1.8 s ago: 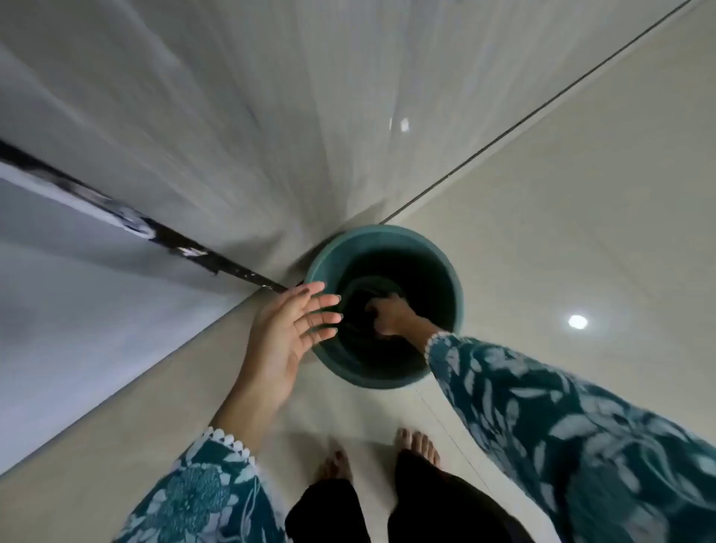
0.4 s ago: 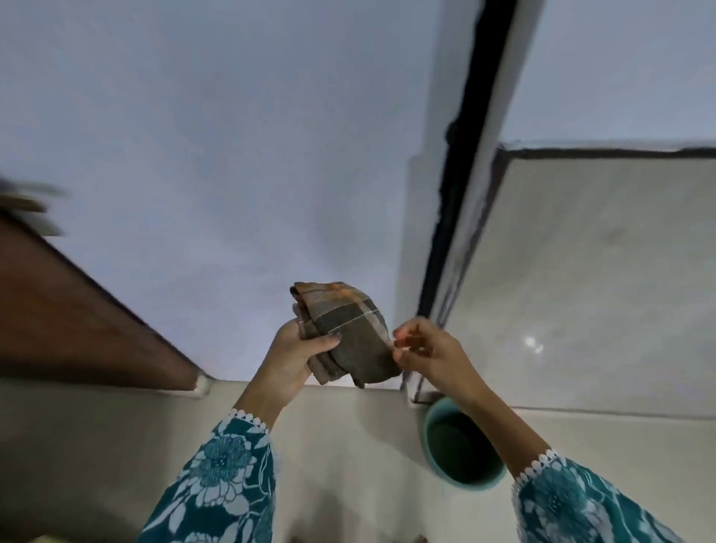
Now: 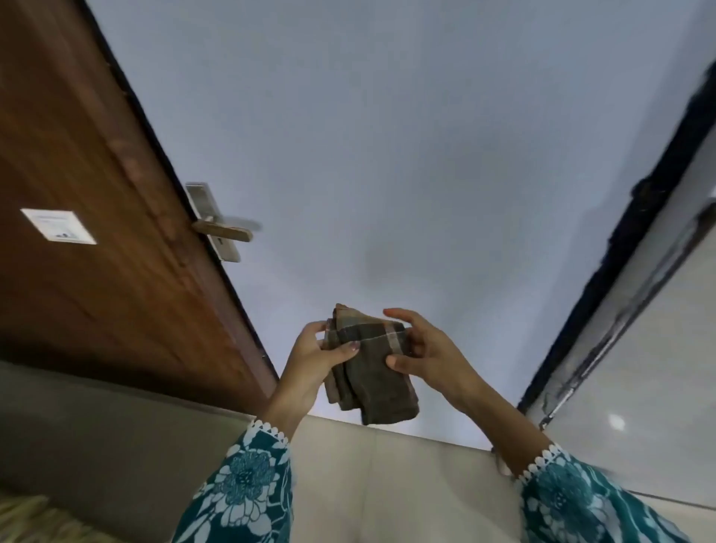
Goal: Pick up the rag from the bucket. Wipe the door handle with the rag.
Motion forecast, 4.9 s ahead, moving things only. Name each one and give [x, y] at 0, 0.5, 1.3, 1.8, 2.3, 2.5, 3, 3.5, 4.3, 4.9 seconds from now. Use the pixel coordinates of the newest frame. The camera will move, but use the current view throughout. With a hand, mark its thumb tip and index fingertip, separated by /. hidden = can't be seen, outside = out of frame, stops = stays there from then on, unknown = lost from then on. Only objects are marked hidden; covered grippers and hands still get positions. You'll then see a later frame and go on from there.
brown plaid rag: [371, 367] [255, 323] [209, 203] [214, 216] [230, 219] [224, 216] [222, 218] [218, 216] [217, 213] [211, 213]
left hand: [365, 347]/[346, 324] [251, 302]/[241, 306] [120, 197]/[129, 195] [115, 169]/[120, 163] [136, 158]/[113, 129] [135, 158]/[107, 128] [136, 158]/[107, 127] [136, 161]/[103, 129] [135, 162]/[108, 131] [135, 162]/[110, 132]
right hand: [388, 363]/[382, 317] [252, 288]/[258, 294] [209, 199]/[203, 187] [185, 222]/[203, 209] [218, 222]/[214, 221] [201, 220]/[202, 218] [201, 222]/[202, 215] [193, 220]/[197, 216] [191, 221]/[193, 220] [182, 218]/[193, 224]

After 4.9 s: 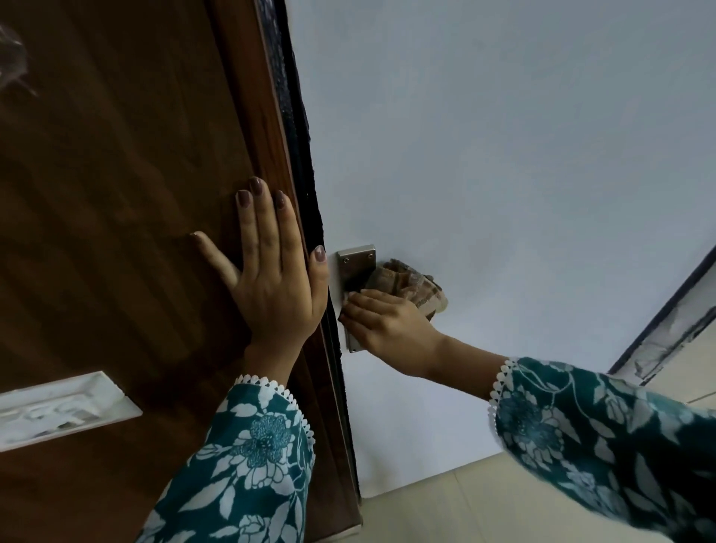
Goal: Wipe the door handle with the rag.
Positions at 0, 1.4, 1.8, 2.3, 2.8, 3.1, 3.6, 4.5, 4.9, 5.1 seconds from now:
brown plaid rag: [401, 289] [449, 327] [377, 361] [357, 358] [348, 359] [349, 359] [340, 350] [406, 297] stops
right hand: [356, 311]/[348, 316] [450, 309]/[447, 289] [404, 335]/[394, 325] [383, 331]/[373, 320] [369, 333]/[362, 320] [367, 332]/[361, 322] [356, 330]/[343, 320] [366, 319]/[354, 300] [366, 315]/[354, 296] [376, 308]/[370, 285]

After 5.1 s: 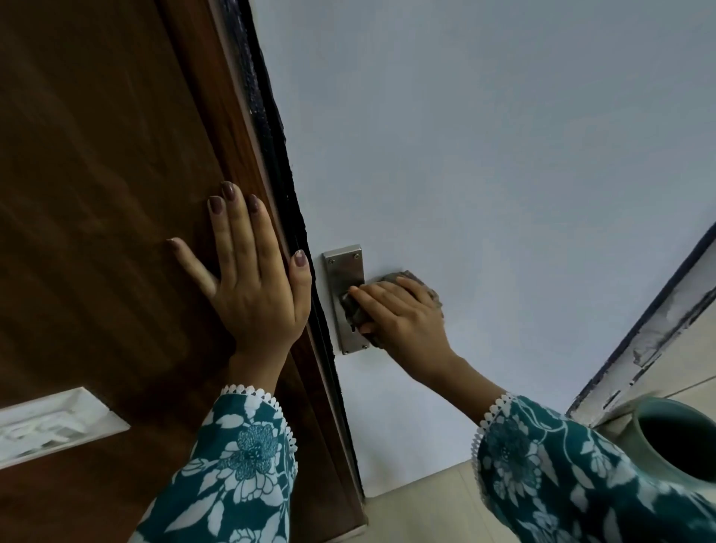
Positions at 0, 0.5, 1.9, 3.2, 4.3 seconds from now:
brown plaid rag: [392, 296] [388, 295] [398, 295] [400, 333] [363, 372]
left hand: [289, 245]/[244, 194] [291, 247]/[247, 196] [292, 246]/[247, 197] [289, 246]/[241, 198] [301, 263]/[262, 215]
right hand: [366, 309]/[359, 286] [351, 314]/[341, 294] [362, 311]/[352, 291] [424, 312]/[417, 299] [371, 336]/[365, 346]

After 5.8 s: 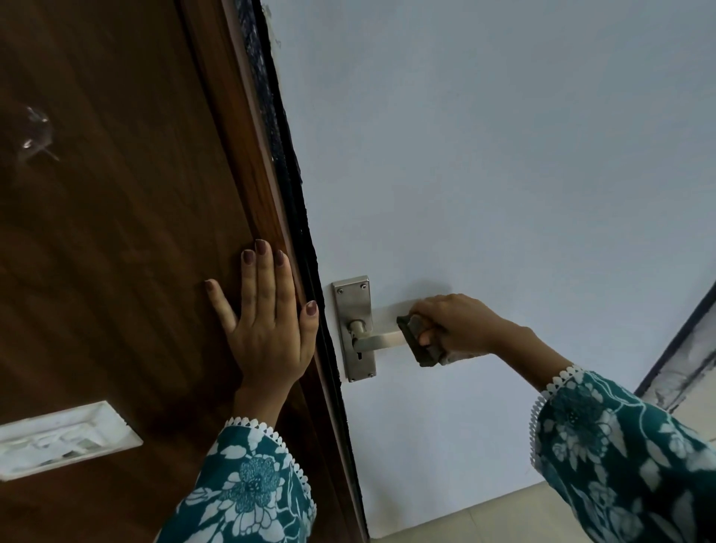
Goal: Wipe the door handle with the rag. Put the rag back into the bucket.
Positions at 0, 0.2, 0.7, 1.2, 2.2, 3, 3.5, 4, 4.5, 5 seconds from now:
brown plaid rag: [421, 340] [421, 342] [414, 341] [414, 357] [350, 371] [420, 406] [520, 380] [674, 374] outside outside
left hand: [307, 296]/[275, 249] [308, 295]/[274, 248] [306, 299]/[277, 251] [309, 297]/[275, 251] [310, 296]/[276, 252] [367, 350]/[342, 299] [512, 350]/[512, 361] [665, 324]/[663, 333] [715, 338]/outside outside
right hand: [426, 329]/[411, 316] [420, 333]/[408, 317] [414, 333]/[406, 316] [422, 329]/[405, 334] [367, 354]/[356, 346] [425, 387]/[419, 385] [560, 345]/[530, 362] [670, 358]/[674, 361] outside outside

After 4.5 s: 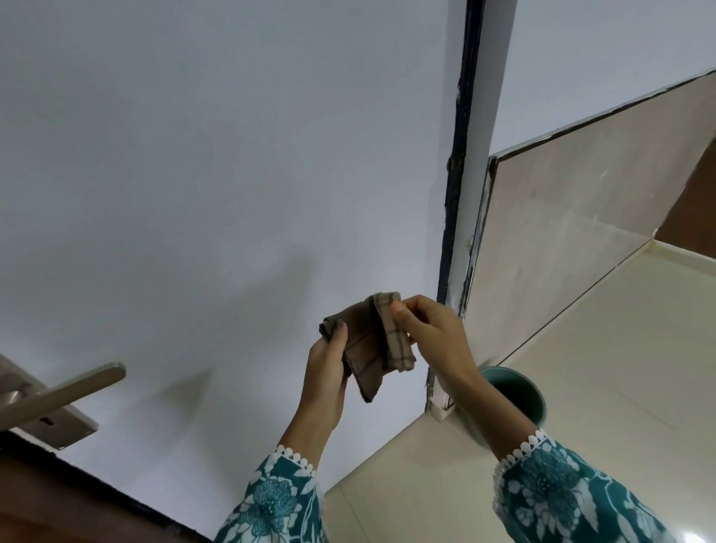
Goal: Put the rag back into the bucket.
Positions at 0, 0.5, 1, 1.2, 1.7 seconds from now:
brown plaid rag: [369, 339] [404, 313] [479, 307] [517, 311] [571, 349]
left hand: [345, 320]/[360, 318] [396, 304]/[416, 310] [458, 296]/[471, 303] [488, 314]/[492, 322] [504, 317]/[509, 321]
right hand: [394, 300]/[389, 317] [408, 305]/[389, 303] [490, 311]/[476, 312] [522, 314]/[519, 313] [575, 347]/[576, 346]

